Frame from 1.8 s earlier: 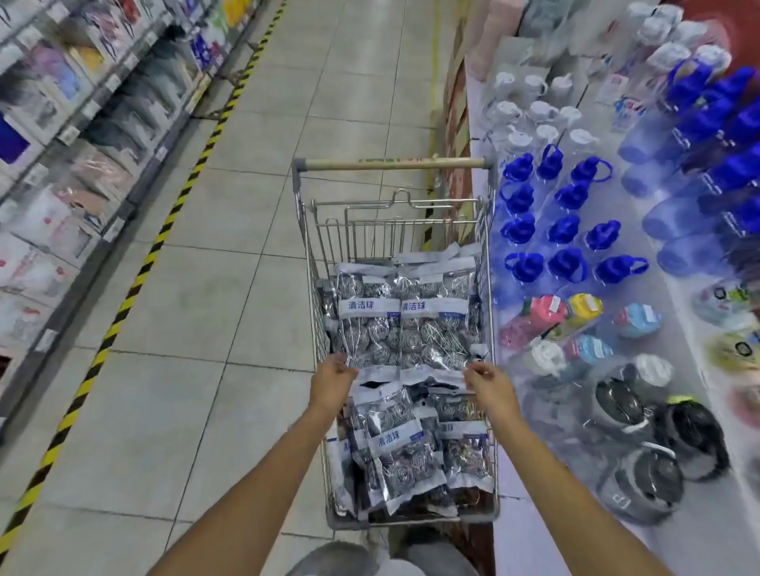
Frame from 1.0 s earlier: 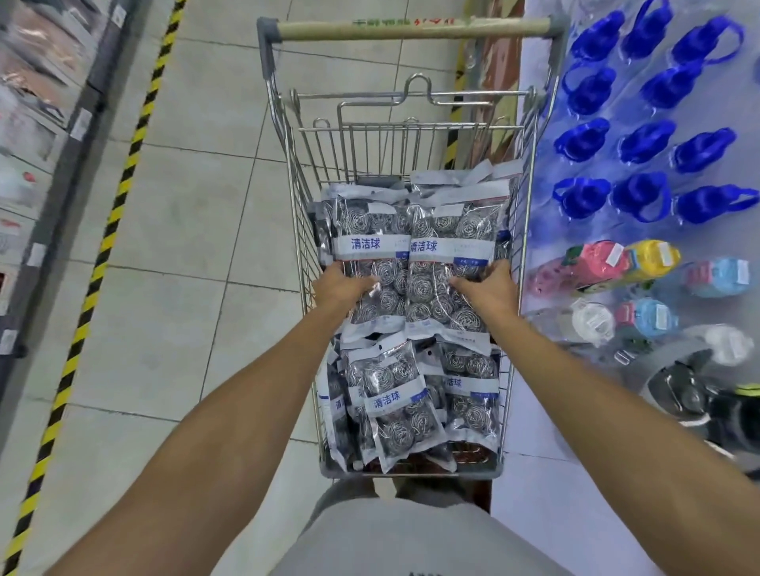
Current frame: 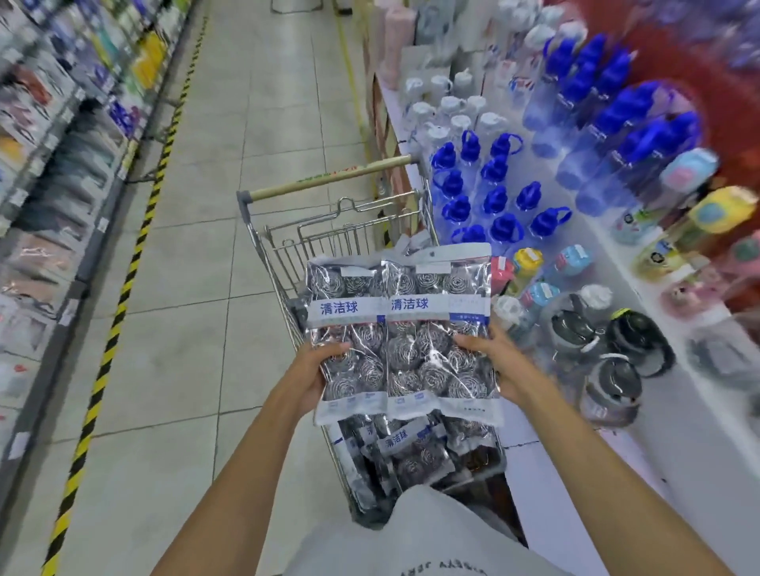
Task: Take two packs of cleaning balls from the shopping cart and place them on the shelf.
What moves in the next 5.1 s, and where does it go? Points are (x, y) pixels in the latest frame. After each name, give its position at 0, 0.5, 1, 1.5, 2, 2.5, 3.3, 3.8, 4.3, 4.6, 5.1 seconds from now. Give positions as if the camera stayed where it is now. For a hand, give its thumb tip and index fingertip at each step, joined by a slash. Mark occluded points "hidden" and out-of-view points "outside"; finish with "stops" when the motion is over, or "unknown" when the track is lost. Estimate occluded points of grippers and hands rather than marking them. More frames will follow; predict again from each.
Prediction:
large pack of steel cleaning balls: (348, 338) (402, 470) outside outside outside outside outside outside stops
large pack of steel cleaning balls: (439, 335) (518, 536) outside hidden hidden outside outside outside stops
left hand: (355, 352)/(346, 332) (401, 489)/(403, 456) outside outside outside outside outside outside outside outside outside
right hand: (452, 336)/(464, 309) (524, 556)/(546, 509) outside unknown

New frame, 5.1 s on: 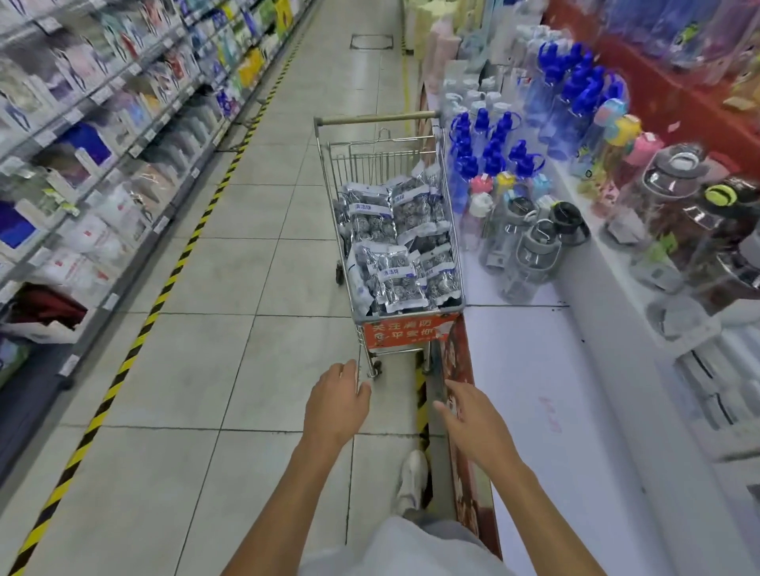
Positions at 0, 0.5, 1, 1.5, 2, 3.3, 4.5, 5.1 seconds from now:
small pack of steel cleaning balls: (369, 271) (369, 271) (369, 271) (359, 275) (352, 247) (515, 320) (543, 342) (543, 341)
small pack of steel cleaning balls: (398, 279) (398, 279) (398, 279) (395, 281) (414, 247) (545, 383) (563, 393) (568, 393)
left hand: (365, 377)/(353, 363) (368, 280)/(356, 278) (371, 270)/(354, 272) (362, 278)/(353, 277) (350, 249)/(350, 241) (512, 318)/(518, 317) (539, 335)/(535, 324) (496, 282)/(491, 273)
right hand: (438, 400)/(446, 378) (413, 271)/(423, 274) (396, 258)/(412, 263) (392, 272)/(415, 276) (412, 240)/(417, 248) (549, 372)/(548, 388) (565, 384)/(577, 421) (534, 319)/(550, 319)

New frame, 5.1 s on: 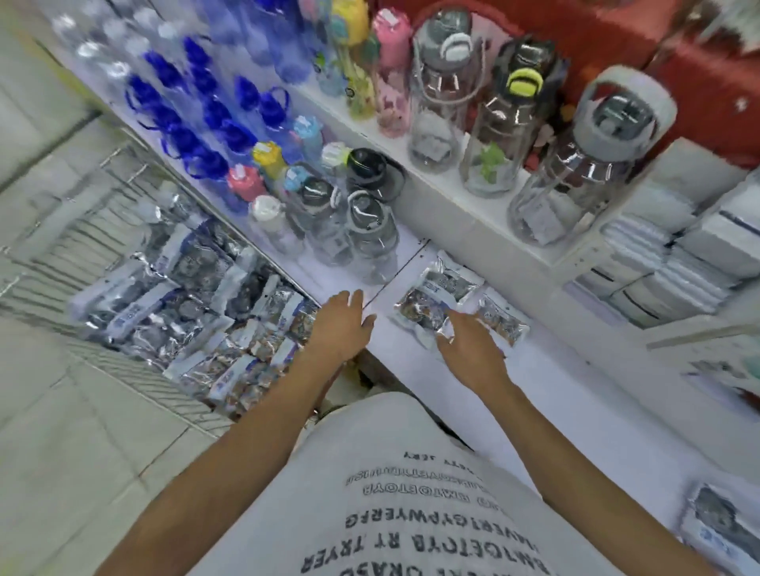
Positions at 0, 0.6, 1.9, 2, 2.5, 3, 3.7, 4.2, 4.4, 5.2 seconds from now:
small pack of steel cleaning balls: hidden (220, 398) (220, 381) (211, 383) (234, 384) (353, 412) (504, 446) (530, 387) (529, 380) (538, 378)
small pack of steel cleaning balls: hidden (261, 377) (267, 343) (271, 338) (312, 339) (462, 447) (595, 518) (594, 459) (589, 440) (595, 423)
left hand: (369, 315)/(353, 299) (243, 429)/(222, 423) (219, 390)/(208, 393) (208, 391)/(198, 394) (224, 396)/(216, 382) (348, 423)/(341, 403) (522, 461)/(500, 440) (547, 400)/(525, 376) (545, 389)/(516, 363) (537, 382)/(524, 372)
right hand: (437, 335)/(447, 314) (313, 385)/(315, 362) (280, 346)/(283, 331) (277, 339)/(281, 322) (308, 341)/(320, 328) (460, 452)/(474, 438) (606, 523)/(619, 520) (597, 459)/(601, 465) (591, 440)/(599, 449) (606, 443)/(624, 437)

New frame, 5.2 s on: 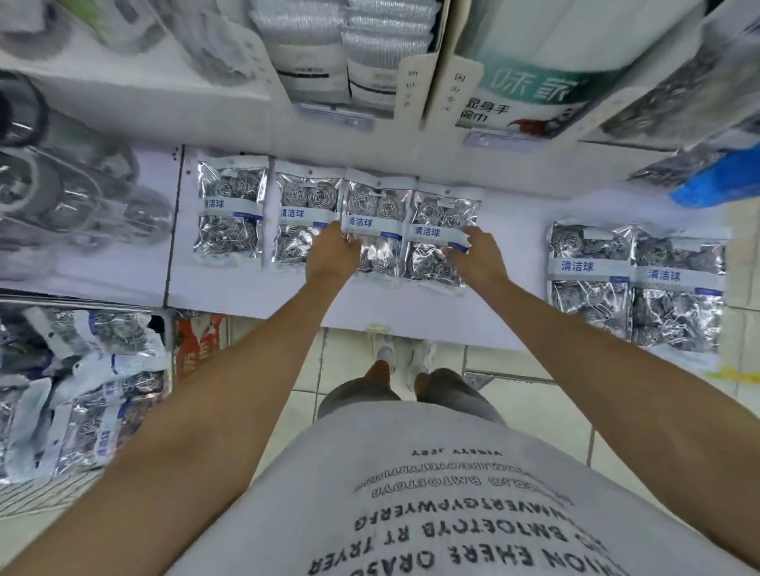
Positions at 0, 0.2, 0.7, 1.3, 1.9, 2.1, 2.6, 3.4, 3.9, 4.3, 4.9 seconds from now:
small pack of steel cleaning balls: hidden hidden hidden (116, 426) (116, 426) (116, 429) (126, 424) (82, 442) (28, 468) (101, 443) (369, 363)
small pack of steel cleaning balls: (116, 315) (116, 315) (116, 315) (116, 315) (116, 315) (123, 322) (124, 319) (123, 341) (100, 338) (213, 352) (480, 363)
left hand: (358, 238)/(346, 234) (333, 256)/(319, 247) (225, 448)/(215, 445) (117, 538)/(107, 536) (90, 455)/(93, 461) (101, 448)/(95, 463) (102, 434)/(110, 450) (42, 462)/(59, 461) (10, 487)/(2, 485) (77, 465)/(78, 443) (370, 390)/(344, 350)
right hand: (446, 252)/(464, 232) (423, 262)/(428, 237) (304, 391)/(300, 344) (137, 441)/(142, 428) (55, 358)/(66, 339) (59, 350)/(61, 339) (74, 346)/(52, 314) (67, 361)/(66, 339) (49, 361)/(48, 346) (179, 383)/(185, 361) (484, 380)/(492, 360)

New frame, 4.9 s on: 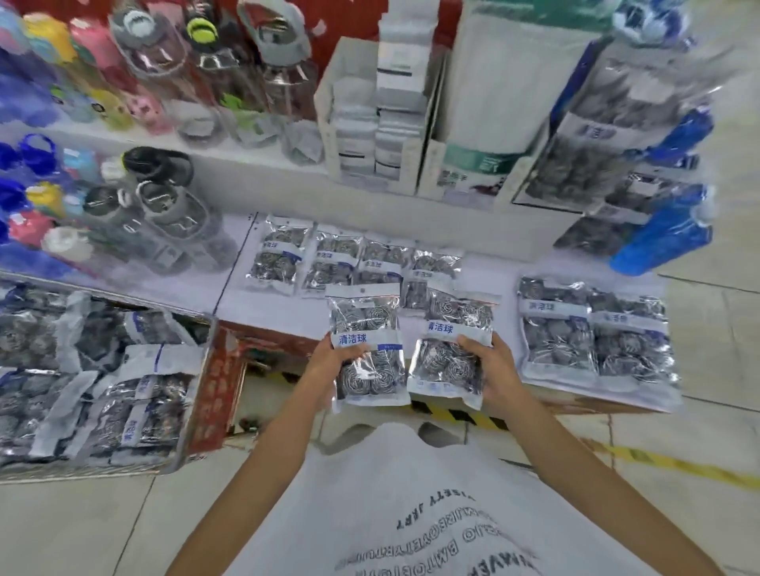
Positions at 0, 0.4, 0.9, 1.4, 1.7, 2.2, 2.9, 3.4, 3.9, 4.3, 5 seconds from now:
small pack of steel cleaning balls: (367, 344) (417, 324) (431, 281) (431, 273) (432, 270) (425, 269) stops
small pack of steel cleaning balls: (455, 344) (497, 334) (488, 305) (482, 295) (485, 287) stops
small pack of steel cleaning balls: hidden hidden hidden hidden hidden hidden (138, 425) (138, 425) (138, 425) (130, 430) (83, 423)
small pack of steel cleaning balls: (155, 366) (155, 366) (155, 366) (155, 366) (155, 366) (155, 366) (155, 366) (155, 366) (155, 366) (150, 364) (132, 343)
left hand: (366, 347)/(348, 338) (424, 322)/(409, 314) (442, 275)/(413, 277) (432, 271)/(411, 264) (431, 271)/(412, 261) (392, 279)/(377, 270) (233, 466)/(219, 470) (130, 462)/(120, 469) (109, 429)/(113, 437) (131, 429)/(126, 438) (69, 418)/(67, 435)
right hand: (454, 341)/(462, 333) (503, 325)/(512, 322) (487, 294)/(512, 298) (484, 287)/(508, 288) (495, 286)/(513, 278) (456, 274)/(453, 265) (276, 369)/(267, 351) (186, 381)/(187, 369) (127, 374)/(135, 350) (142, 386)/(147, 352) (130, 338)/(124, 331)

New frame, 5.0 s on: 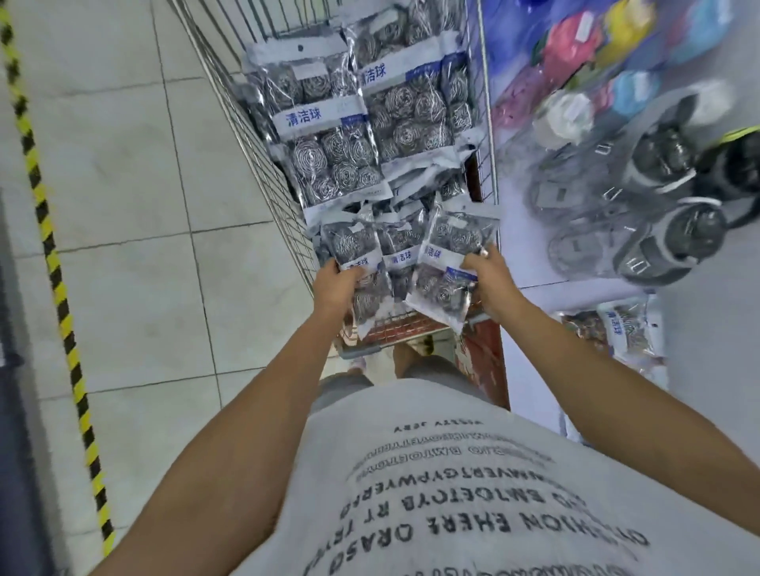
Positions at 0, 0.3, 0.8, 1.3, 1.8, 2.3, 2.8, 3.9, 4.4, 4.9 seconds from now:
small pack of steel cleaning balls: (357, 267) (380, 277) (476, 363) (563, 418) (631, 367) (632, 346) (641, 347) (628, 390) stops
small pack of steel cleaning balls: (451, 261) (469, 309) (541, 431) (604, 498) (633, 441) (624, 410) (636, 411) (647, 448) stops
left hand: (362, 269)/(342, 260) (383, 284)/(357, 265) (495, 397)/(464, 345) (580, 451)/(557, 385) (640, 386)/(625, 343) (622, 352)/(623, 330) (632, 348)/(627, 319) (410, 393)/(397, 371) (366, 333)/(359, 331) (366, 290)/(357, 281)
right hand: (460, 265)/(463, 248) (485, 316)/(475, 309) (562, 452)/(540, 427) (625, 526)/(605, 510) (644, 456)/(639, 463) (640, 416)/(640, 434) (651, 421)/(656, 439) (514, 419)/(517, 394) (441, 313)/(454, 300) (416, 270)/(429, 258)

